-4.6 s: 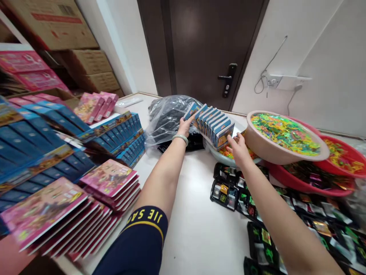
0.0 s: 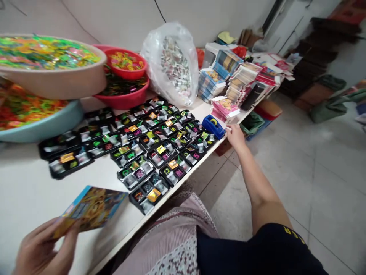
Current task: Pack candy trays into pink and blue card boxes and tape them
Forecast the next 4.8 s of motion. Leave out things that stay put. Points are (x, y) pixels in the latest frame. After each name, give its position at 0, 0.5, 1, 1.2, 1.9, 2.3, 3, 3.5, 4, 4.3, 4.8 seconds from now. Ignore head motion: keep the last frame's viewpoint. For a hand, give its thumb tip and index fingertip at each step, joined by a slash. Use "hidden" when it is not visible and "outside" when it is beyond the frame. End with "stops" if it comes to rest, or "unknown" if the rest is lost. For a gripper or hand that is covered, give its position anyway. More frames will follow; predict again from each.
blue card box: hidden hidden hidden (95, 224) (71, 226) (92, 230) (76, 236) (61, 256) (76, 248) (81, 245) (81, 243)
black candy tray: (149, 194) (149, 194) (149, 194) (149, 194) (149, 194) (154, 199) (141, 207) (132, 213) (124, 219) stops
right hand: (224, 130)/(222, 127) (223, 129)/(224, 131) (222, 141)/(226, 143) (184, 175)/(185, 176) (118, 199)/(111, 187) (165, 203)/(157, 206) (148, 220)/(139, 215) (139, 230)/(122, 232) (128, 235)/(109, 239) (127, 238)/(112, 233) (125, 237)/(116, 231)

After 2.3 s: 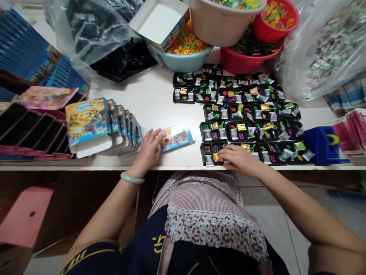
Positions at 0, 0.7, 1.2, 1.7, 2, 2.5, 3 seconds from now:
blue card box: (176, 138) (170, 134) (165, 138) (171, 140) (172, 141) (172, 140) (183, 143)
black candy tray: (214, 154) (202, 150) (194, 149) (190, 148) (190, 149) (190, 147) hidden
left hand: (160, 145)/(169, 137) (176, 151)/(178, 142) (174, 149)/(172, 153) (179, 146)/(174, 149) (184, 146)/(179, 149) (187, 147)/(182, 150) (194, 151)/(190, 154)
right hand: (225, 164)/(218, 160) (206, 162)/(202, 154) (197, 163)/(188, 155) (191, 160)/(183, 152) (188, 161)/(183, 150) (189, 159)/(185, 151) (195, 156)/(193, 155)

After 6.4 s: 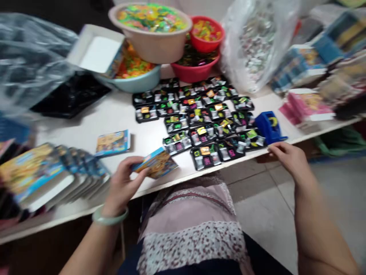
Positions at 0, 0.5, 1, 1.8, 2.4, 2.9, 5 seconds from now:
blue card box: (157, 163) (159, 163) (150, 174) (135, 171) (138, 168) (141, 167) (105, 142)
black candy tray: (177, 143) (177, 143) (174, 146) (171, 149) (162, 161) (166, 165) hidden
left hand: (147, 168)/(142, 160) (150, 174)/(157, 159) (122, 180)/(128, 174) (153, 173)/(152, 174) (148, 167)/(145, 173) (153, 168)/(150, 174) unknown
right hand: (264, 146)/(264, 149) (154, 161)/(153, 146) (182, 156)/(179, 155) (176, 159)/(167, 153) (166, 172)/(156, 167) (169, 172)/(166, 166) (286, 128)/(283, 126)

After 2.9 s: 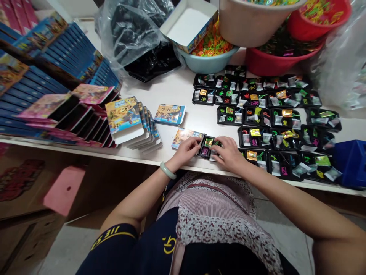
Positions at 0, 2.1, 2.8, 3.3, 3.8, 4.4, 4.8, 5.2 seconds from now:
blue card box: (187, 141) (167, 108) stops
blue card box: hidden hidden hidden (221, 138) (217, 138) (201, 142) (195, 140) (195, 139)
black candy tray: (254, 159) (254, 159) (254, 159) (254, 159) (254, 159) (248, 157) (228, 151) (227, 151)
right hand: (211, 156)/(208, 149) outside outside (331, 173)/(327, 174) (218, 133)/(221, 116) (249, 168)/(246, 167) (227, 162)/(223, 153) (226, 164)/(219, 152)

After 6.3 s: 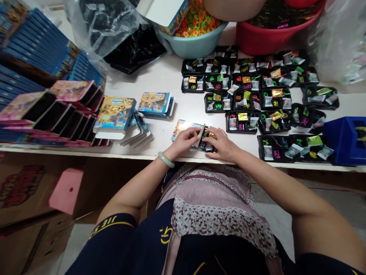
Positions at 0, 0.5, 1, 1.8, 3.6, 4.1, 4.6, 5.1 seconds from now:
blue card box: (188, 131) (188, 132) (195, 134) (206, 136) (152, 97) stops
left hand: (200, 138)/(194, 141) (200, 138)/(194, 141) (209, 142)/(204, 145) (199, 132)/(197, 134) unknown
right hand: (206, 154)/(202, 143) (207, 149)/(205, 149) (210, 148)/(207, 149) (216, 145)/(213, 132) outside outside (348, 155)/(343, 160) (215, 129)/(216, 112)

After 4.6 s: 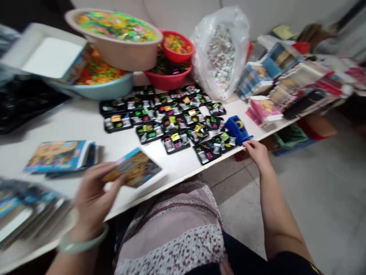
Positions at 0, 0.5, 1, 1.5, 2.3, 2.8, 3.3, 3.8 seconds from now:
blue card box: (133, 168) (143, 165) (139, 169) (133, 172) (123, 172) (127, 173) (128, 171) (129, 170)
black candy tray: (176, 142) (176, 142) (176, 143) (168, 152) (163, 160) (156, 170) stops
left hand: (130, 171)/(123, 161) (140, 177)/(146, 161) (116, 178)/(121, 170) (161, 174)/(151, 168) (137, 173)/(134, 179) (139, 176)/(136, 181) (145, 172)/(142, 176) (147, 170)/(143, 174)
right hand: (241, 142)/(242, 145) (145, 165)/(144, 148) (181, 153)/(177, 151) (170, 165)/(163, 154) (168, 171)/(157, 165) (163, 182)/(148, 178) (158, 180)/(148, 173) (153, 181)/(148, 171)

